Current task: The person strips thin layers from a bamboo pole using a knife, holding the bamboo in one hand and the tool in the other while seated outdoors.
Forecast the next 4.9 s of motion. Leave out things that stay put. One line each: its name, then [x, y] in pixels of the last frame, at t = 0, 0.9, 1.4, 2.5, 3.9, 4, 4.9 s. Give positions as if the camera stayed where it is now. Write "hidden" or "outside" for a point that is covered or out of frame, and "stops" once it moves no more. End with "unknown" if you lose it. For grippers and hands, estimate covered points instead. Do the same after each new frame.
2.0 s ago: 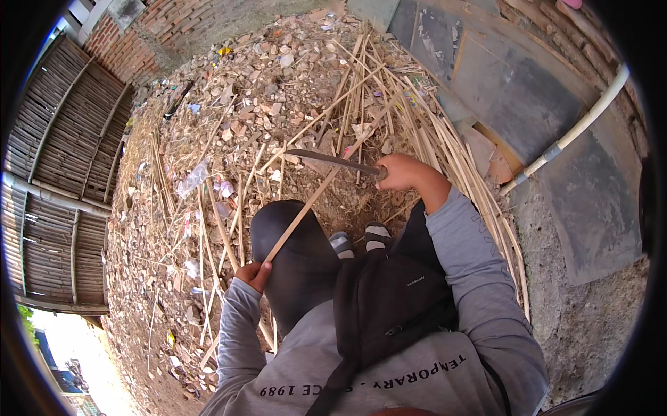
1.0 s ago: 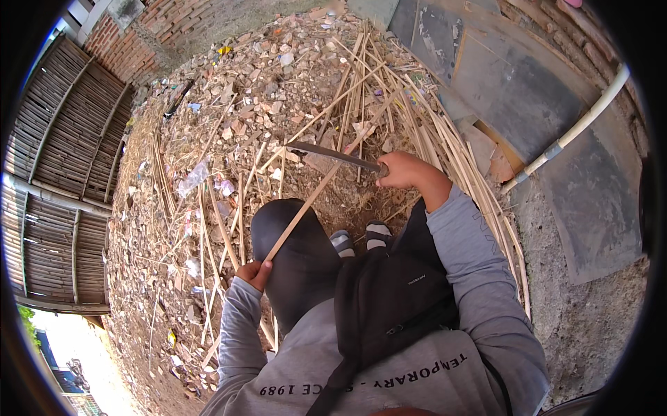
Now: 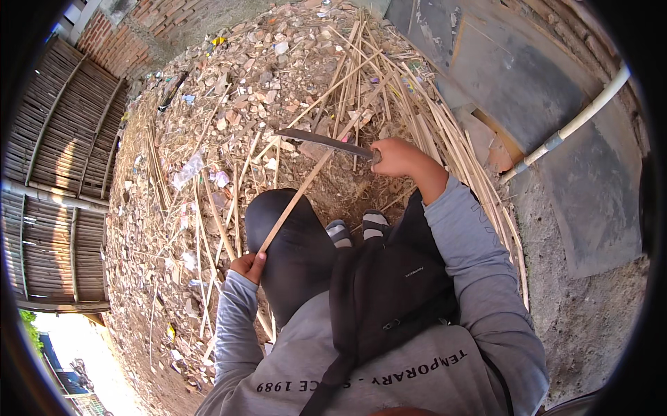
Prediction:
long dark-bladed knife: [330, 142] [331, 145] [328, 156] [342, 134] [334, 143] stops

